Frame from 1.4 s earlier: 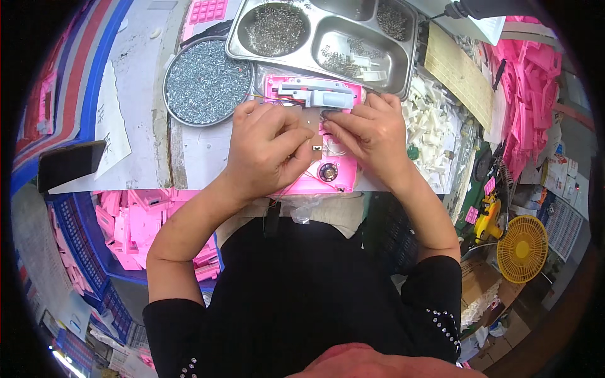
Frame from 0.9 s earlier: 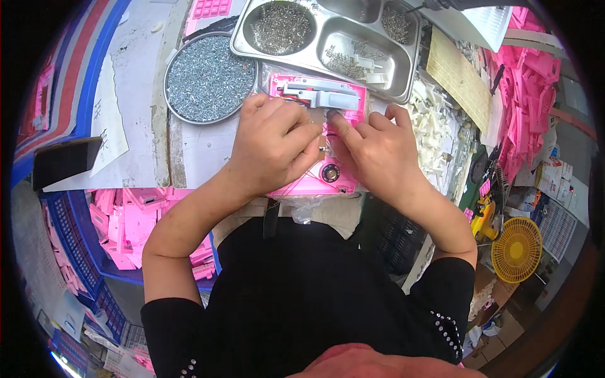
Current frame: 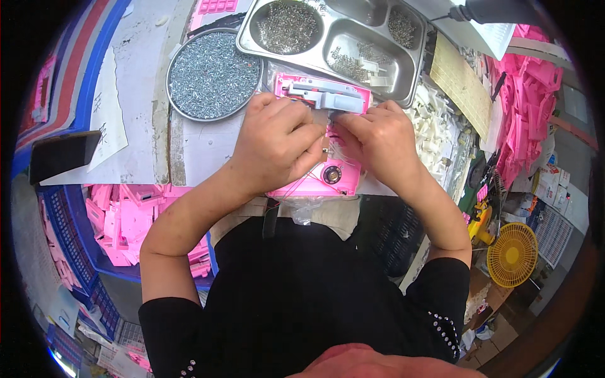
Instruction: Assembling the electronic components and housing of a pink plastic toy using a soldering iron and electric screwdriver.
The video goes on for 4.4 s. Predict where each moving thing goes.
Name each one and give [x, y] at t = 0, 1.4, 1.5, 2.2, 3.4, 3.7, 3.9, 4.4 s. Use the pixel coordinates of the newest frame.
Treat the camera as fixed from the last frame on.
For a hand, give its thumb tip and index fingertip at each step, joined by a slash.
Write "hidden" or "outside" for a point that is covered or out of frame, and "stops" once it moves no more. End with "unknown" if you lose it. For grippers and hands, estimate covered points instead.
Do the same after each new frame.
left hand: [312, 141]/[319, 134] [316, 161]/[322, 135] [316, 161]/[323, 135] [316, 156]/[328, 134] [198, 161]/[200, 145] [290, 188]/[290, 174] [272, 210]/[262, 197] [270, 195]/[267, 193]
right hand: [342, 132]/[340, 123] [359, 134]/[340, 121] [358, 134]/[339, 121] [363, 135]/[352, 125] [394, 159]/[382, 143] [387, 203]/[386, 190] [368, 207]/[366, 195] [286, 197]/[277, 180]

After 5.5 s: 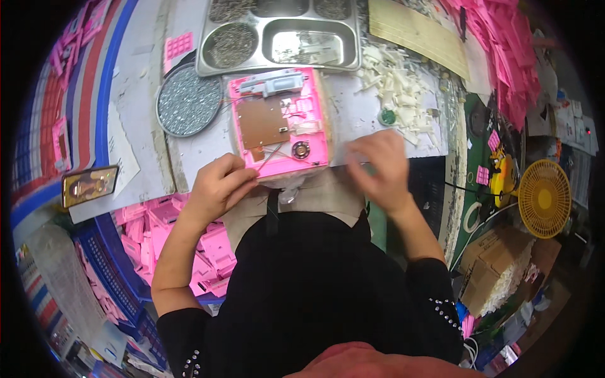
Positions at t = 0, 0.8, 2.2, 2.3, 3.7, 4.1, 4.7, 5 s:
left hand: [254, 182]/[253, 172] [246, 186]/[246, 176] [478, 168]/[487, 153] [474, 169]/[486, 158] [433, 220]/[471, 221] [236, 159]/[243, 128] [319, 183]/[321, 172] [307, 192]/[313, 185]
right hand: [345, 163]/[344, 148] [445, 131]/[447, 128] [475, 32]/[481, 39] [475, 32]/[480, 38] [459, 26]/[460, 26] [420, 38]/[415, 33] [332, 175]/[333, 162] [314, 191]/[310, 178]

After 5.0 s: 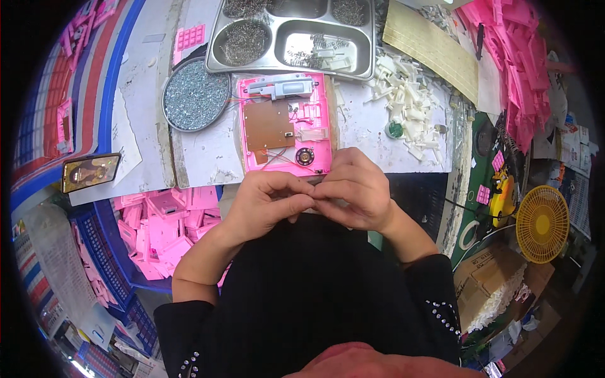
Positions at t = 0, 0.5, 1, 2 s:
left hand: [308, 200]/[314, 193] [226, 160]/[229, 172] [209, 173]/[210, 170] [232, 155]/[237, 140]
right hand: [314, 199]/[311, 187] [429, 172]/[432, 162] [403, 164]/[404, 155] [398, 159]/[397, 150]

